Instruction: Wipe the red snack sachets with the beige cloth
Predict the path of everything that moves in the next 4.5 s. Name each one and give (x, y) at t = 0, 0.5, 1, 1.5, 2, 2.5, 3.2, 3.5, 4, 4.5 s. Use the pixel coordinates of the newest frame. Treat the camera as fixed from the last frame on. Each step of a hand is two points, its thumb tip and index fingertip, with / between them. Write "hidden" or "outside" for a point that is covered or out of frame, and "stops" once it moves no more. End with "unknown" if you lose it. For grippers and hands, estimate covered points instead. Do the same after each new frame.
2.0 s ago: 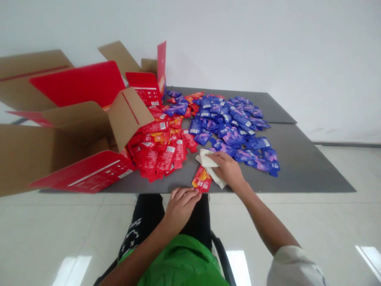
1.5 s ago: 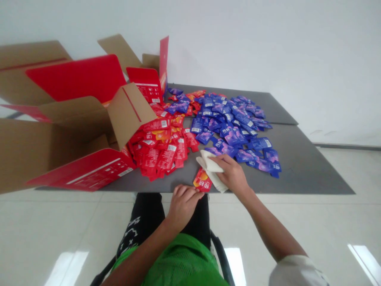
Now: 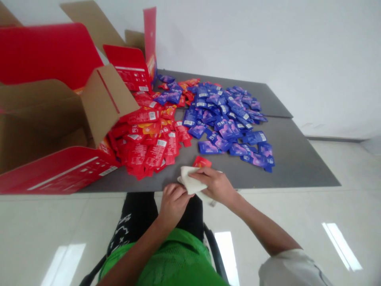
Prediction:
beige cloth: (193, 181) (192, 184) (192, 185) (198, 173) (215, 165) (235, 167) (234, 172) (234, 167) (233, 168) (236, 178)
red snack sachet: (200, 168) (200, 169) (200, 169) (192, 181) (198, 174) (200, 169) (167, 113) (146, 96) hidden hidden
left hand: (192, 192)/(195, 194) (191, 193)/(194, 195) (191, 192)/(194, 194) (191, 193)/(194, 194) (193, 193)/(196, 191) (197, 185)/(199, 180) (161, 117)/(163, 116) (139, 89)/(142, 89) (158, 111)/(161, 109) (202, 174)/(203, 186)
right hand: (199, 182)/(190, 174) (200, 183)/(189, 175) (201, 183)/(190, 175) (204, 175)/(194, 165) (219, 160)/(212, 150) (238, 161)/(238, 156) (239, 164)/(234, 158) (237, 164)/(232, 158) (236, 164)/(232, 158) (238, 169)/(232, 164)

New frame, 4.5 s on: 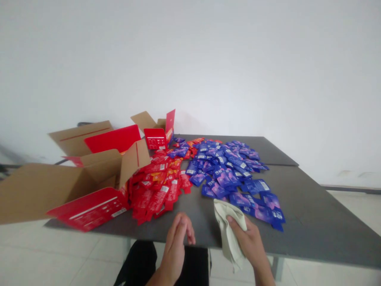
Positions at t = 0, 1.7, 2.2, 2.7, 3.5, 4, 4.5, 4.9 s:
beige cloth: (229, 230) hidden hidden (224, 223) (239, 250) (235, 245) (229, 233) (181, 230)
red snack sachet: hidden hidden hidden (195, 149) (200, 222) (189, 221) (188, 222) (191, 213)

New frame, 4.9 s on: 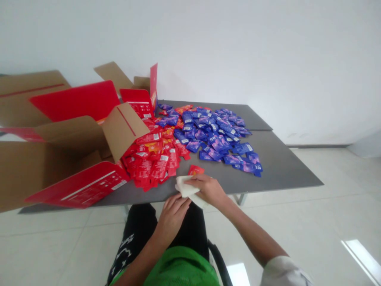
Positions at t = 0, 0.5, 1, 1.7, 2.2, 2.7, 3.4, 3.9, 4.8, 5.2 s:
beige cloth: (189, 188) (187, 191) (189, 187) (197, 176) (193, 179) (194, 178) (191, 183) (191, 185) (209, 169) (229, 178)
red snack sachet: (194, 175) (194, 175) (194, 174) (191, 185) (189, 188) (189, 188) (194, 176) (196, 173) (194, 178) (196, 176)
left hand: (187, 207)/(194, 199) (189, 201)/(192, 200) (189, 201)/(192, 200) (188, 200)/(193, 200) (189, 201)/(192, 200) (188, 200)/(192, 200) (188, 200)/(192, 200) (188, 199)/(192, 200) (192, 198)/(193, 198) (198, 195)/(199, 180)
right hand: (195, 185)/(187, 179) (195, 186)/(187, 178) (197, 185)/(188, 178) (200, 176)/(192, 167) (198, 180)/(190, 171) (199, 179)/(190, 170) (196, 184)/(188, 176) (196, 186)/(188, 178) (213, 166)/(207, 157) (231, 173)/(230, 170)

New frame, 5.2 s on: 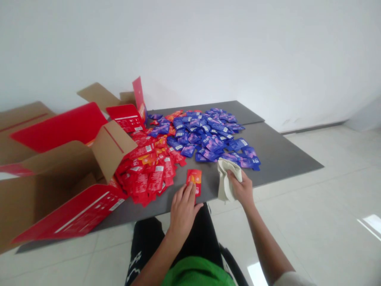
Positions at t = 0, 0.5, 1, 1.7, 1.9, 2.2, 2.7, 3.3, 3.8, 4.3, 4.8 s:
beige cloth: (227, 178) (225, 179) (226, 179) (226, 179) (226, 179) (218, 180) (194, 176) (191, 185) (188, 191) (185, 197) (184, 198)
red snack sachet: (194, 182) (197, 183) (185, 181) (188, 188) (188, 187) (188, 187) (186, 187) (185, 191) (187, 182) stops
left hand: (199, 201)/(197, 186) (198, 197)/(197, 196) (184, 187)/(179, 190) (201, 214)/(204, 201) (194, 209)/(198, 203) (185, 213)/(193, 207) (187, 211)/(193, 207) (186, 210)/(193, 208) (187, 210)/(194, 208) (188, 211)/(194, 211) (188, 211)/(194, 212)
right hand: (228, 172)/(227, 169) (229, 172)/(226, 171) (229, 173)/(226, 172) (227, 173)/(226, 169) (226, 173)/(227, 169) (219, 175)/(217, 170) (198, 175)/(188, 168) (197, 182)/(186, 175) (195, 187)/(184, 180) (193, 191)/(181, 184) (192, 194)/(181, 186)

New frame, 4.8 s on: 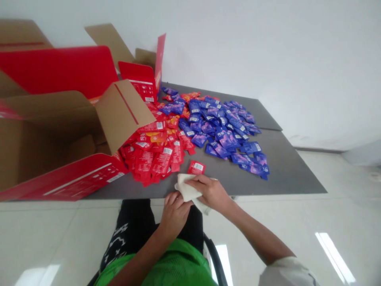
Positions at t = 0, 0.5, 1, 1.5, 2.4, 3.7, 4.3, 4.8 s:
beige cloth: (189, 189) (190, 188) (200, 174) (201, 166) (217, 172) (225, 173) stops
red snack sachet: (195, 171) (195, 171) (192, 180) (193, 177) (195, 174) (198, 169) (170, 127) hidden
left hand: (189, 202)/(195, 204) (189, 202)/(195, 205) (190, 203)/(194, 208) (191, 201)/(193, 208) (195, 197)/(198, 184) (194, 183)/(193, 185) (164, 133)/(163, 129) unknown
right hand: (197, 186)/(188, 177) (198, 186)/(189, 176) (204, 173)/(196, 163) (204, 164)/(197, 155) (223, 167)/(218, 159) (231, 166)/(224, 164) (229, 166)/(223, 163) (228, 166)/(224, 161)

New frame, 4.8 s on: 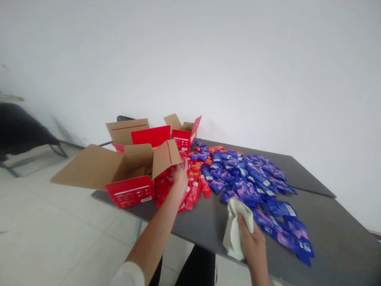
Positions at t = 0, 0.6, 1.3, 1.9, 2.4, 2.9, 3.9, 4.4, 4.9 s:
beige cloth: (237, 227) (236, 226) (237, 227) (238, 230) (237, 223) (239, 223) (247, 227) (244, 225) (211, 229)
red snack sachet: hidden hidden hidden hidden hidden hidden (213, 227) (215, 222) (215, 214)
right hand: (239, 216)/(239, 213) (239, 217)/(240, 214) (239, 217)/(239, 214) (241, 218)/(239, 212) (242, 217)/(236, 211) (243, 217)/(237, 210) (252, 221)/(252, 216) (248, 219)/(247, 216) (219, 230)/(210, 219)

